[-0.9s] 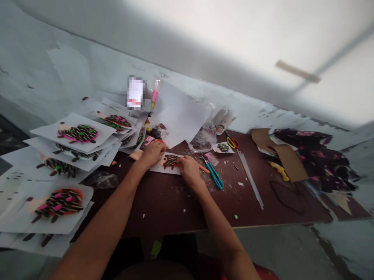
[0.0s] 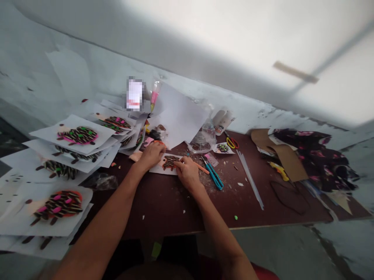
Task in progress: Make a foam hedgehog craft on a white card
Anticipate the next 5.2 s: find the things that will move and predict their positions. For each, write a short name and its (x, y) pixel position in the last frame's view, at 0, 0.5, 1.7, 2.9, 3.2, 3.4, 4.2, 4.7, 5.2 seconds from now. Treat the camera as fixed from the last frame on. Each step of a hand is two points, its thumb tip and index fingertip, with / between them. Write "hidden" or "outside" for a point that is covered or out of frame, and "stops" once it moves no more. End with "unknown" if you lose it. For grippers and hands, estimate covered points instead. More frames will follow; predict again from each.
right hand: (176, 165)/(172, 166) (186, 159)/(181, 157) (201, 160)/(198, 159) (194, 158)/(189, 158) (183, 163)/(179, 161) (178, 163)/(175, 164) (178, 163)/(174, 164) (175, 163)/(172, 164) (175, 163)/(171, 165)

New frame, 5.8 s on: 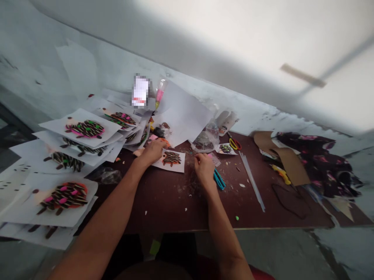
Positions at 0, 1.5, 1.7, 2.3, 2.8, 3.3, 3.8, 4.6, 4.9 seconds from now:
right hand: (196, 158)/(194, 159) (207, 159)/(205, 160) (208, 159)/(207, 160) (187, 161)/(181, 161) (180, 163)/(176, 163) (177, 162)/(174, 164) (176, 162)/(175, 165) (196, 159)/(192, 158) (198, 159)/(194, 159)

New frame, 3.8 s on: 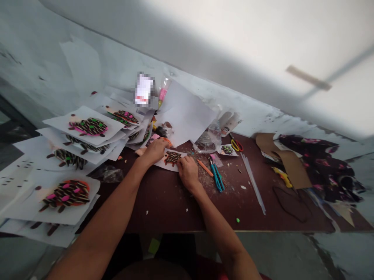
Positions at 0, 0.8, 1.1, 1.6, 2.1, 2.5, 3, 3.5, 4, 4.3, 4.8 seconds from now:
right hand: (178, 162)/(176, 165) (198, 159)/(194, 159) (199, 160)/(196, 159) (195, 163)/(191, 163) (191, 165)/(187, 165) (191, 165)/(186, 166) (194, 163)/(190, 164) (206, 159)/(202, 158) (200, 158)/(204, 155) (204, 156)/(204, 156) (202, 157)/(200, 157)

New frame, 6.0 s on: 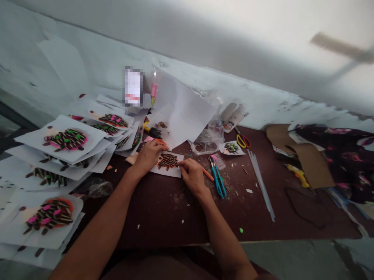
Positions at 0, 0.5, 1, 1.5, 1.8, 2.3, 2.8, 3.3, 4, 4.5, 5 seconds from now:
left hand: (159, 149)/(166, 150) (159, 149)/(166, 150) (158, 149)/(167, 150) (158, 150)/(167, 150) (158, 149)/(166, 150) (158, 149)/(167, 149) (158, 150)/(166, 151) (157, 149)/(167, 148) (162, 144)/(166, 145) (150, 156)/(160, 154) (151, 161)/(160, 160)
right hand: (181, 165)/(176, 165) (179, 165)/(175, 166) (178, 164)/(175, 166) (177, 163)/(175, 167) (181, 165)/(179, 166) (185, 163)/(179, 160) (181, 161)/(175, 155) (185, 160)/(179, 153) (189, 159)/(184, 158) stops

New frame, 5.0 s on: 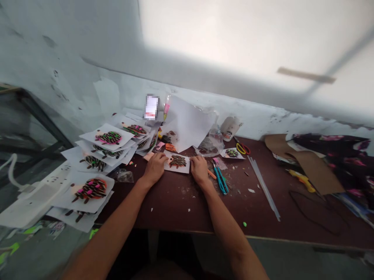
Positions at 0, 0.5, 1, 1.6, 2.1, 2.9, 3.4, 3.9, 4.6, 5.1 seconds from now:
small plastic bag of pink foam clay: (160, 145) (160, 145) (160, 145) (160, 145) (167, 144) (179, 142) (165, 132) (184, 152) (186, 156) (185, 157)
left hand: (162, 160)/(170, 160) (158, 159)/(167, 156) (166, 162)/(170, 163) (161, 156)/(167, 150) (162, 151)/(165, 147) (182, 143)/(180, 143) (167, 134)/(165, 133) (186, 154)/(185, 151) (186, 159)/(183, 152) (184, 157)/(182, 152)

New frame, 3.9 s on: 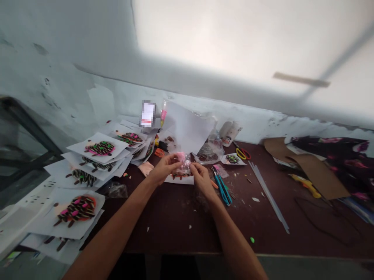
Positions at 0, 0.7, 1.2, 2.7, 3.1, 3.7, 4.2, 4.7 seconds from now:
small plastic bag of pink foam clay: (182, 160) (184, 165) (184, 166) (186, 167) (185, 167) (185, 168) stops
left hand: (185, 163)/(184, 159) (185, 169)/(181, 160) (182, 166)/(180, 161) (182, 165)/(185, 163) (182, 166)/(182, 161) (185, 165)/(184, 162) (186, 165)/(184, 167) (186, 166)/(181, 169)
right hand: (189, 164)/(184, 167) (189, 164)/(189, 175) (187, 165)/(189, 176) (186, 168)/(189, 170) (187, 166)/(189, 168) (188, 167)/(191, 169) (190, 166)/(187, 164) (184, 169)/(184, 167)

